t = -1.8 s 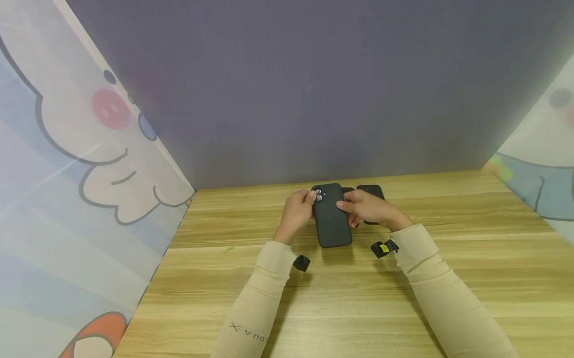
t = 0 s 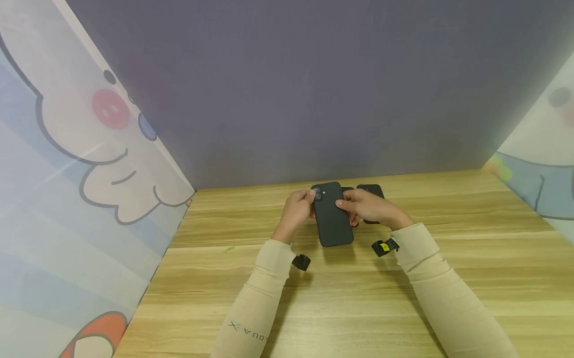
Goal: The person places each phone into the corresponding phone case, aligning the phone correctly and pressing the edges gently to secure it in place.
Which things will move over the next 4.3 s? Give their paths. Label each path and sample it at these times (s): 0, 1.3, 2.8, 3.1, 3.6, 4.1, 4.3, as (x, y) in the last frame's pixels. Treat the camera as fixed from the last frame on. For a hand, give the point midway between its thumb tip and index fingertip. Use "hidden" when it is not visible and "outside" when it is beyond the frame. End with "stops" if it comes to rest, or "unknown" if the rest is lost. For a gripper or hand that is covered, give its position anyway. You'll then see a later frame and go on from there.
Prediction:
phone in black case: (332, 214) (333, 203) (329, 191) (328, 191) (330, 192) (335, 197) (335, 198)
left hand: (317, 196) (323, 198) (323, 198) (323, 198) (324, 199) (327, 206) (327, 207)
right hand: (337, 207) (342, 200) (339, 204) (340, 204) (338, 198) (344, 190) (346, 194)

